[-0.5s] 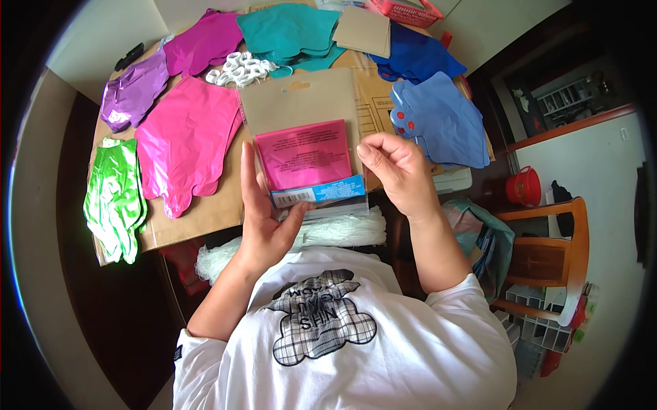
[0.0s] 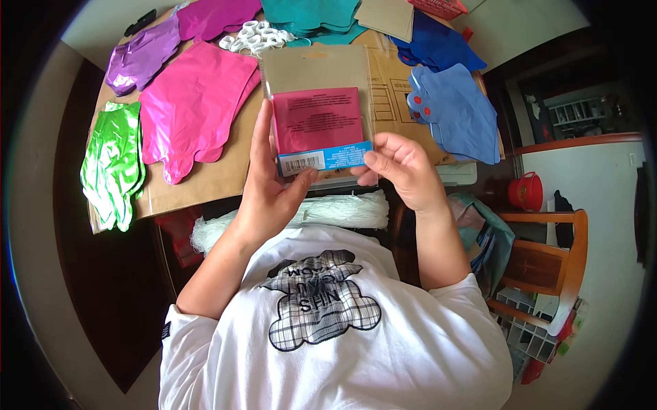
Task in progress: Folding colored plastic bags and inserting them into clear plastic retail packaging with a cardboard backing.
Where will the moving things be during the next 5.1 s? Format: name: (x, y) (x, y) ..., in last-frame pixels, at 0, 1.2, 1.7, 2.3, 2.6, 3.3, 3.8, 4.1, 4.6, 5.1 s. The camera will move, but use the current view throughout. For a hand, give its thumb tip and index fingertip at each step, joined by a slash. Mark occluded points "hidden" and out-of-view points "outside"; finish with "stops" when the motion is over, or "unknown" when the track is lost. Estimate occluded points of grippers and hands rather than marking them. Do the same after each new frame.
clear retail package with pink foil and cardboard backing: (316, 111) (323, 101) (327, 105) (323, 104) (323, 105) (330, 111) (320, 112) (321, 111) (328, 117) (332, 125)
clear plastic straw: hidden hidden hidden (384, 158) (380, 155) (378, 146) (357, 111) (353, 100) (360, 109) (364, 120)
left hand: (312, 167)/(267, 100) (318, 146)/(314, 119) (329, 148)/(331, 129) (334, 142)/(333, 133) (335, 141)/(334, 128) (336, 143)/(340, 136) (336, 142)/(338, 135) (336, 143)/(339, 135) (336, 157)/(349, 142) (337, 164)/(354, 156)
right hand: (367, 152)/(360, 153) (353, 121)/(366, 106) (383, 54)/(392, 54) (412, 184)/(411, 171) (407, 180)/(405, 169) (395, 179)/(398, 165) (382, 145)/(373, 136) (374, 127)/(371, 122) (388, 172)/(387, 154) (383, 173)/(386, 163)

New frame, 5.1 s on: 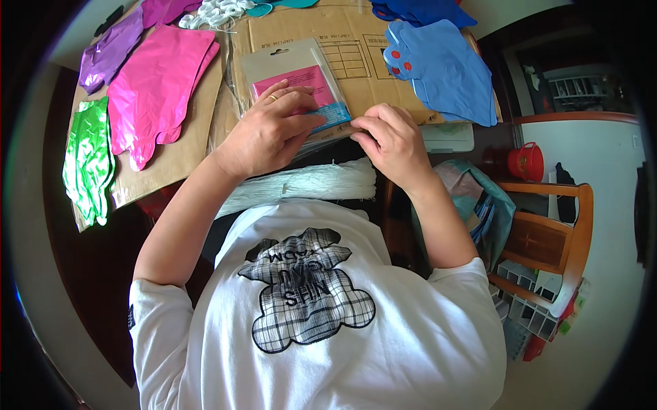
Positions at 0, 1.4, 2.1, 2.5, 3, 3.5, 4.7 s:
clear retail package with pink foil and cardboard backing: (295, 88) (296, 90) (296, 90) (297, 90) (297, 94) (289, 100) (285, 102)
clear plastic straw: (331, 78) (333, 79) (333, 79) (333, 80) (332, 80) (324, 88) (321, 90)
left hand: (303, 130)/(321, 119) (298, 131)/(321, 120) (297, 132)/(322, 122) (299, 131)/(321, 121) (298, 130)/(320, 119) (287, 134)/(298, 132) (264, 154)/(257, 151)
right hand: (359, 136)/(360, 125) (357, 136)/(360, 130) (363, 144)/(368, 138) (358, 140)/(362, 138) (355, 177)/(356, 179) (294, 115)/(292, 94) (330, 144)/(340, 134)

